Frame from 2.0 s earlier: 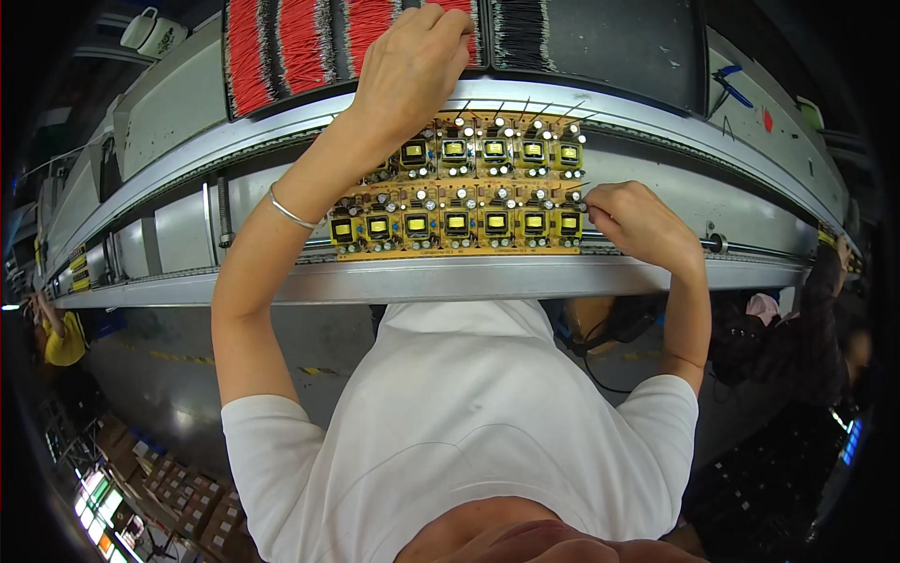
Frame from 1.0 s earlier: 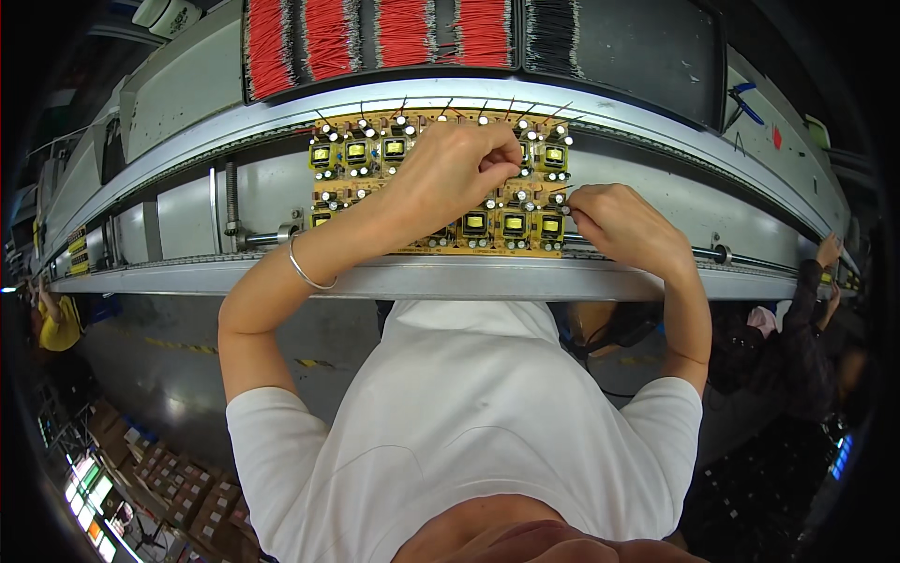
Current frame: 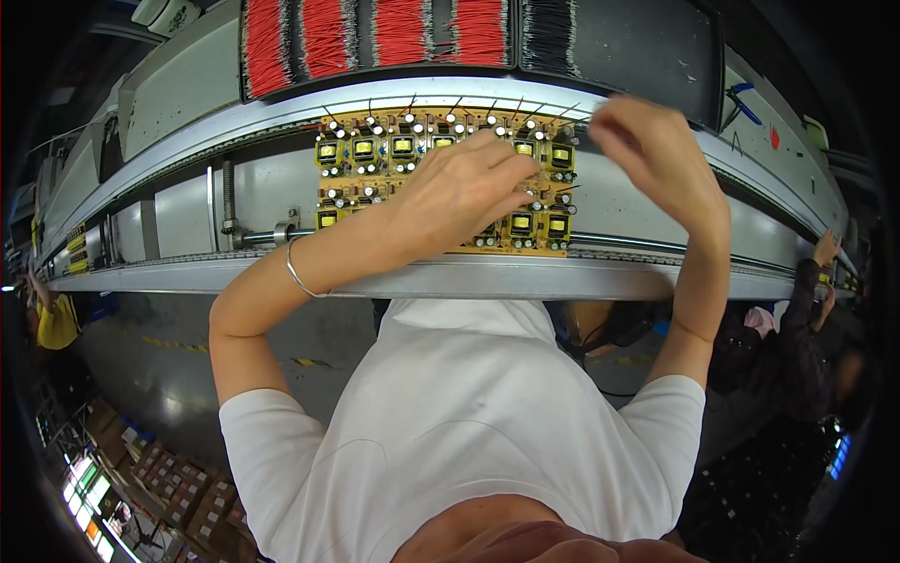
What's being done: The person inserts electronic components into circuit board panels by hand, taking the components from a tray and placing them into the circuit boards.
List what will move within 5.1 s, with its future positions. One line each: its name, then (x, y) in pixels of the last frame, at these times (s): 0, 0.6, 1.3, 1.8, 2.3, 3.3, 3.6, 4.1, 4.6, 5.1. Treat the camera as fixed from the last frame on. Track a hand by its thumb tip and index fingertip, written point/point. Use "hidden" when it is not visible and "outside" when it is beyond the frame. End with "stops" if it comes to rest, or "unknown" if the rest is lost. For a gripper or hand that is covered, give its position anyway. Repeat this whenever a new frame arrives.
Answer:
short red wire: hidden hidden (502, 82) (486, 109) (468, 126) (492, 165) (496, 169) (502, 170) (503, 183) hidden
short black wire: hidden hidden (544, 166) (529, 178) hidden hidden hidden hidden hidden hidden
short black wire: hidden hidden hidden hidden hidden hidden (514, 59) (539, 150) (511, 176) (514, 176)
left hand: (516, 187)/(523, 175) (468, 53)/(470, 48) (484, 91)/(504, 72) (475, 130)/(495, 103) (472, 147)/(475, 132) (479, 175)/(479, 171) (481, 176)/(483, 171) (488, 180)/(490, 173) (482, 190)/(485, 183) (440, 62)/(446, 52)
right hand: (604, 138)/(606, 137) (548, 53)/(547, 45) (557, 180)/(552, 168) (542, 185)/(544, 177) (551, 117)/(553, 101) (511, 55)/(515, 56) (522, 70)/(517, 59) (551, 162)/(548, 153) (527, 181)/(526, 172) (525, 176)/(525, 170)

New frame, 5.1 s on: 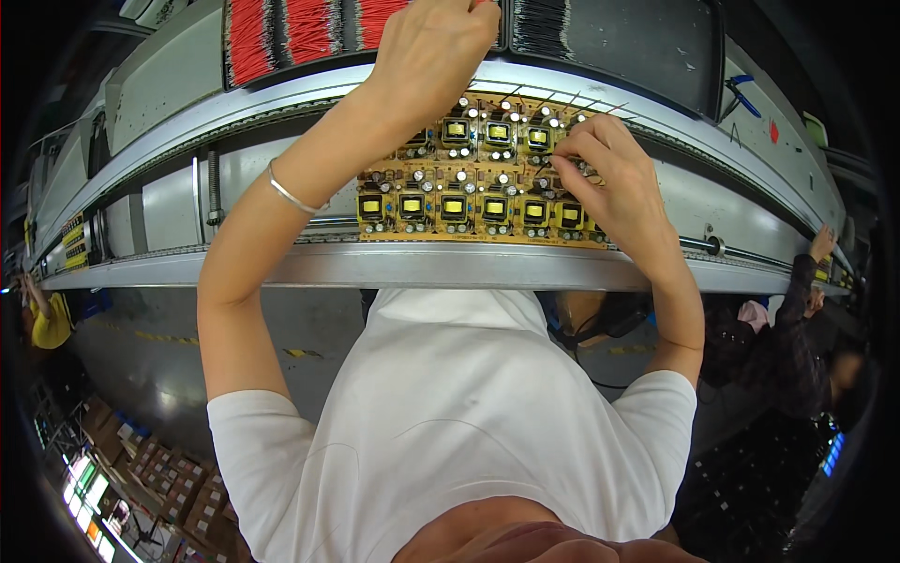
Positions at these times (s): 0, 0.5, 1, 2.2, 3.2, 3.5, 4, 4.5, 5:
short black wire: hidden hidden hidden (555, 20) (570, 165) (566, 166) (566, 166) hidden hidden
left hand: (476, 34)/(484, 24) (479, 21)/(476, 17) (506, 44)/(526, 31) (532, 168)/(543, 165) (484, 44)/(479, 40) (492, 21)/(498, 20) (499, 25)/(493, 23) (516, 27)/(513, 21) (533, 131)/(543, 122)
right hand: (562, 163)/(564, 156) (576, 173)/(577, 166) (564, 41)/(559, 35) (562, 41)/(564, 39) (582, 172)/(583, 164) (578, 168)/(582, 163) (579, 165)/(588, 164) (569, 40)/(565, 28) (561, 37)/(566, 39)

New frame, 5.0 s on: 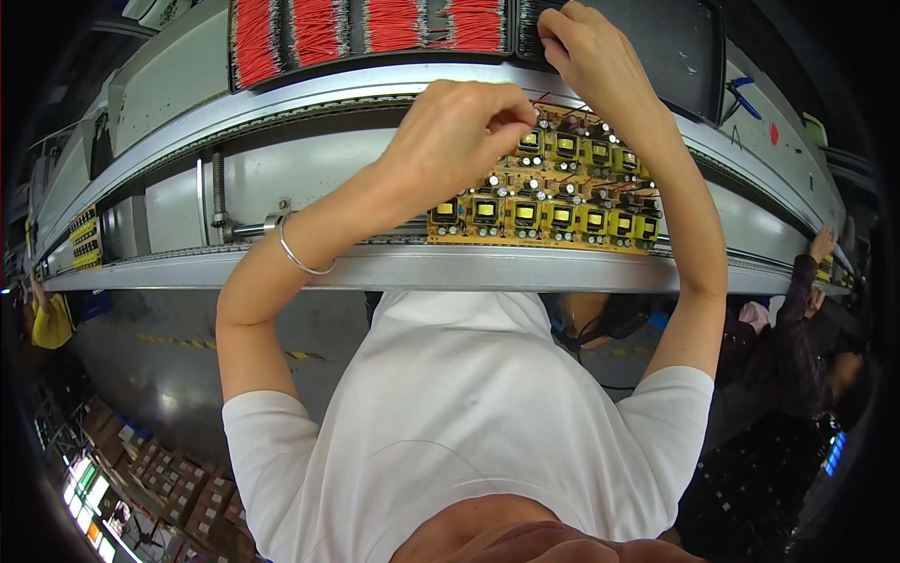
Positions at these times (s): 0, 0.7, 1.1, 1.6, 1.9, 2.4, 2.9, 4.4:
short red wire: (536, 110) (551, 152) (560, 170) hidden hidden hidden hidden hidden
short black wire: hidden (568, 52) (594, 94) (588, 165) (575, 170) (580, 173) (584, 179) hidden
left hand: (513, 133)/(522, 124) (529, 160)/(533, 159) (528, 173)/(541, 172) (544, 128)/(569, 109) (500, 45)/(505, 38) (480, 33)/(483, 26) (510, 45)/(508, 37) (544, 167)/(543, 163)
right hand: (543, 39)/(548, 40) (578, 68)/(561, 44) (604, 103)/(598, 84) (604, 171)/(605, 163) (587, 177)/(589, 171) (590, 177)/(594, 169) (597, 185)/(598, 178) (551, 47)/(554, 45)

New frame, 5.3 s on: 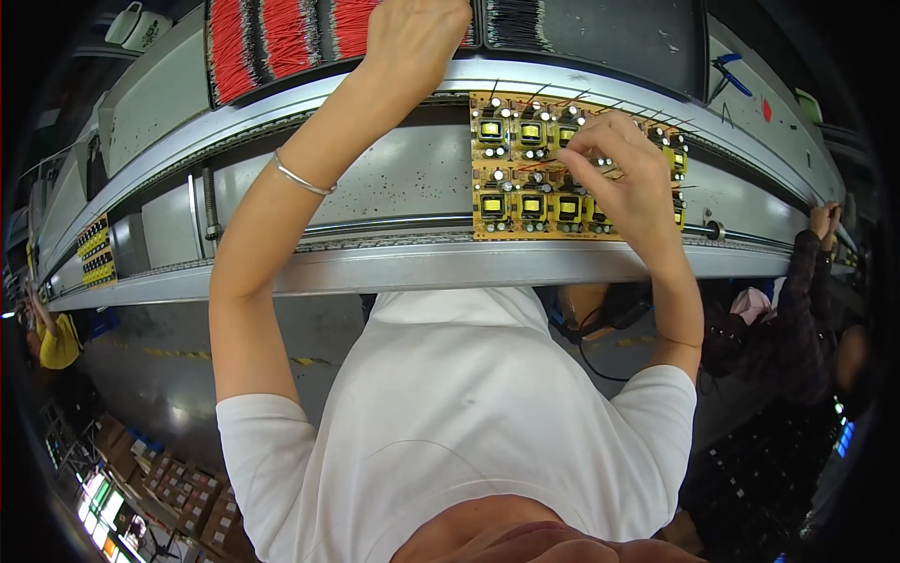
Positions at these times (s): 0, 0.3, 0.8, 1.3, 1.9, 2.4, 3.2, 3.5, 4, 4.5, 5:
short red wire: hidden hidden hidden (509, 110) (516, 139) (527, 149) (524, 153) (531, 158) (542, 167) (542, 167) hidden
short black wire: hidden hidden hidden hidden hidden hidden hidden (547, 22) (560, 148) (555, 160) (550, 157)
left hand: (437, 26)/(442, 23) (441, 18)/(449, 19) (466, 38)/(465, 33) (494, 122)/(503, 109) (502, 150)/(502, 146) (510, 158)/(517, 151) (498, 171)/(509, 158) (462, 193)/(469, 185) (461, 204)/(465, 197) (468, 207)/(464, 196) (469, 207)/(464, 195)
right hand: (568, 158)/(577, 155) (563, 155)/(574, 153) (556, 152)/(567, 152) (556, 157)/(570, 159) (559, 146)/(580, 159) (538, 87)/(554, 85) (510, 31)/(514, 31) (549, 47)/(549, 41) (573, 153)/(573, 146) (567, 163)/(572, 160) (564, 162)/(573, 159)

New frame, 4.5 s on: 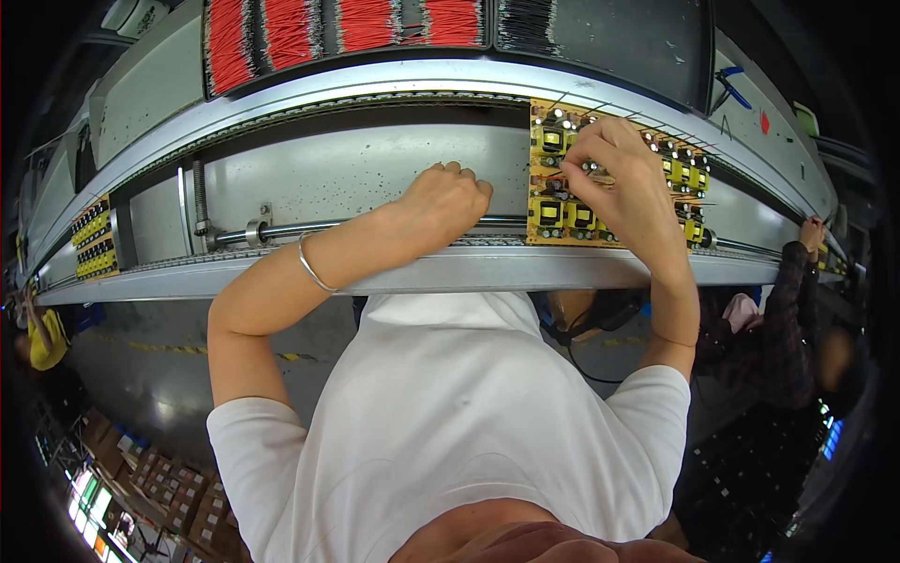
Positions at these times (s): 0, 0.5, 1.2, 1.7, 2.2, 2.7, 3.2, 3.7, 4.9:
yellow circuit board panel: (624, 180) (624, 180) (663, 198) (709, 203) (727, 192) (728, 186) (772, 225) stops
left hand: (467, 209)/(464, 197) (468, 210)/(463, 197) (456, 211)/(450, 195) (427, 200)/(424, 182) (382, 187)/(370, 172) (302, 220)/(291, 215) (281, 230)/(281, 218) (770, 547)/outside unknown
right hand: (575, 170)/(580, 167) (571, 169)/(580, 166) (487, 233)/(517, 234) (572, 191)/(586, 207) (655, 186)/(658, 194) (681, 165)/(683, 175) (547, 156)/(548, 154) (553, 151)/(555, 154) (560, 150)/(551, 167)

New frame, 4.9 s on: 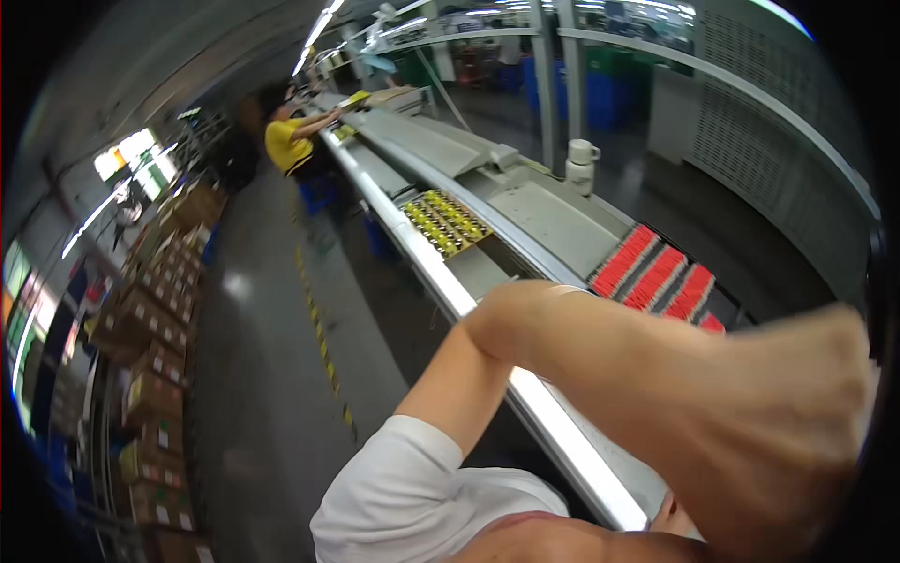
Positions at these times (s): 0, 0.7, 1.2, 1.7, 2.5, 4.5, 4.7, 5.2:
yellow circuit board panel: (444, 224) (444, 224) (455, 236) (463, 249) (535, 332) (595, 389) stops
bunch of black wires: hidden hidden hidden hidden (712, 378) (645, 400) (638, 398) (625, 384)
left hand: (834, 400)/(833, 374) (444, 244)/(440, 233) (413, 197)/(405, 202) (419, 203)/(414, 211) (483, 250)/(481, 269) (637, 412)/(647, 407) (629, 407)/(629, 410) (620, 391)/(624, 396)
right hand: (659, 506)/(645, 512) (619, 478)/(628, 467) (616, 451)/(615, 453) (603, 470)/(614, 456) (694, 394)/(698, 385) (647, 409)/(646, 407) (647, 407)/(647, 403) (680, 420)/(682, 415)

